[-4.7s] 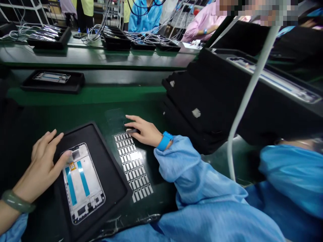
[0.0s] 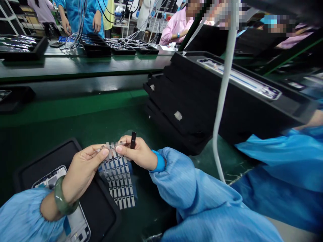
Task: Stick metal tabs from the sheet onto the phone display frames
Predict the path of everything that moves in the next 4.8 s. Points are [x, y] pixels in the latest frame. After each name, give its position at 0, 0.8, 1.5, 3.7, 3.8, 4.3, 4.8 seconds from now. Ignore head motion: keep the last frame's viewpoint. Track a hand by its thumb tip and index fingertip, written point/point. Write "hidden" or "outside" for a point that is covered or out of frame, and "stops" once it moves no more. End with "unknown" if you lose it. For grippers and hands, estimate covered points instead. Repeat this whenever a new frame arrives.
clear sheet of metal tabs: [119, 176] [114, 151] [123, 169] [106, 147] stops
black tweezers: [132, 141] [133, 141] [150, 128] [61, 139] [49, 146] [61, 149] [66, 157]
small metal tab: hidden hidden hidden [24, 155] [3, 169] [27, 173] [41, 177]
left hand: [110, 149]/[111, 147] [94, 136]/[96, 132] [110, 152]/[109, 137] unknown
right hand: [114, 150]/[119, 149] [118, 153]/[124, 148] [146, 117]/[138, 133] [41, 139]/[48, 134] [24, 150]/[33, 142] [34, 165]/[41, 158] [46, 168]/[49, 166]

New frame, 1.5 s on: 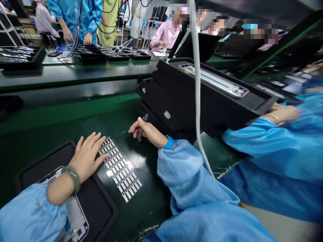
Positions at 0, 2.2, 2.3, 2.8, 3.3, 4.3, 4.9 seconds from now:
clear sheet of metal tabs: [120, 168] [105, 146] stops
black tweezers: [142, 128] [61, 138] [50, 144] [60, 149] [65, 157] [66, 161] [59, 164]
small metal tab: hidden [28, 153] [10, 166] [30, 172] [42, 177] [42, 178] [31, 184]
right hand: [138, 117]/[132, 133] [44, 139]/[48, 135] [29, 148]/[35, 142] [36, 163]/[42, 158] [46, 168]/[49, 167] [47, 168]/[51, 169] [32, 180]/[39, 177]

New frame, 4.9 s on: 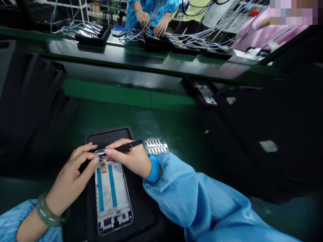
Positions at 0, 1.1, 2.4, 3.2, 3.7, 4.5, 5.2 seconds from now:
black tweezers: [124, 147] [120, 141] [117, 134] [114, 140] [115, 138] [113, 140] [110, 141]
left hand: [97, 162]/[99, 158] [99, 168]/[100, 162] [100, 169]/[104, 153] stops
right hand: [104, 152]/[105, 149] [106, 145]/[107, 145] [104, 139]/[107, 134] [105, 144]/[104, 141] [104, 142]/[105, 141] [102, 145]/[102, 143] [101, 144]/[101, 144]

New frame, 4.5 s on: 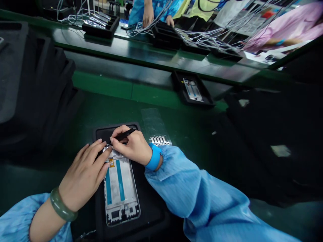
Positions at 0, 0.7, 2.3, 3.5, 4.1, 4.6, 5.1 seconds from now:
black tray with phone display frame: [193, 90] [193, 90] [186, 80] [138, 129] [131, 160] [126, 184] [126, 184]
black tweezers: [123, 136] [120, 136] hidden hidden [199, 137] [183, 136] [182, 136]
left hand: [108, 164]/[112, 147] [108, 163]/[112, 148] [97, 155]/[100, 139] [95, 145]/[90, 129] unknown
right hand: [112, 139]/[112, 138] [111, 139]/[111, 138] [168, 84]/[168, 89] [146, 151]/[136, 144] [190, 130]/[183, 134] [172, 134]/[172, 136] [170, 134]/[170, 136]

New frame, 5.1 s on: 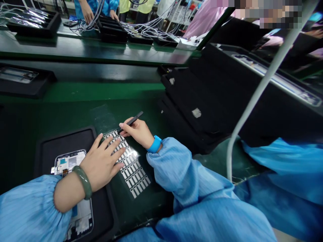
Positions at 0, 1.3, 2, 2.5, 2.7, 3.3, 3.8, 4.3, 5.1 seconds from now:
black tweezers: [131, 122] [129, 120] [82, 133] [84, 137] [84, 137] [82, 138] [82, 131] [81, 135] [77, 138]
small metal tab: hidden [110, 130] [63, 149] [65, 152] [65, 153] [65, 153] hidden hidden hidden
left hand: [123, 162]/[125, 149] [114, 137]/[111, 130] [64, 178]/[66, 155] [66, 184]/[66, 164] [66, 184]/[66, 164] [66, 180]/[70, 157] [70, 177]/[70, 156] stops
right hand: [119, 124]/[123, 126] [119, 118]/[119, 118] [64, 136]/[73, 136] [66, 144]/[70, 145] [66, 145]/[70, 145] [65, 147]/[69, 147] [65, 137]/[68, 132] [67, 143]/[66, 139] [63, 146]/[64, 143]

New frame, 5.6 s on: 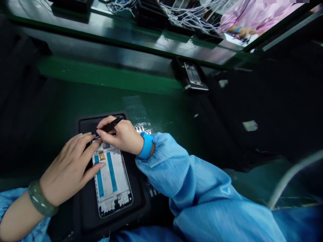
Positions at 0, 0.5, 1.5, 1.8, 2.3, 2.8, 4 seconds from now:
black tray with phone display frame: [113, 175] [113, 175] [113, 175] [113, 175] [113, 175] [112, 159] [90, 49]
black tray with phone display frame: [192, 75] [192, 75] [192, 75] [192, 75] [192, 75] [192, 75] [179, 63]
black tweezers: [110, 126] [109, 124] [112, 124] [108, 126] [118, 118] [122, 97] hidden
left hand: [101, 162]/[101, 142] [102, 162]/[100, 140] [103, 166]/[101, 141] [101, 166]/[101, 141] [102, 164]/[101, 142] [92, 155]/[88, 129] [90, 152]/[87, 129]
right hand: [99, 132]/[98, 129] [100, 130]/[99, 128] [100, 131]/[100, 130] [97, 131]/[97, 129] [106, 122]/[105, 122] [125, 101]/[123, 99] [171, 85]/[172, 80]

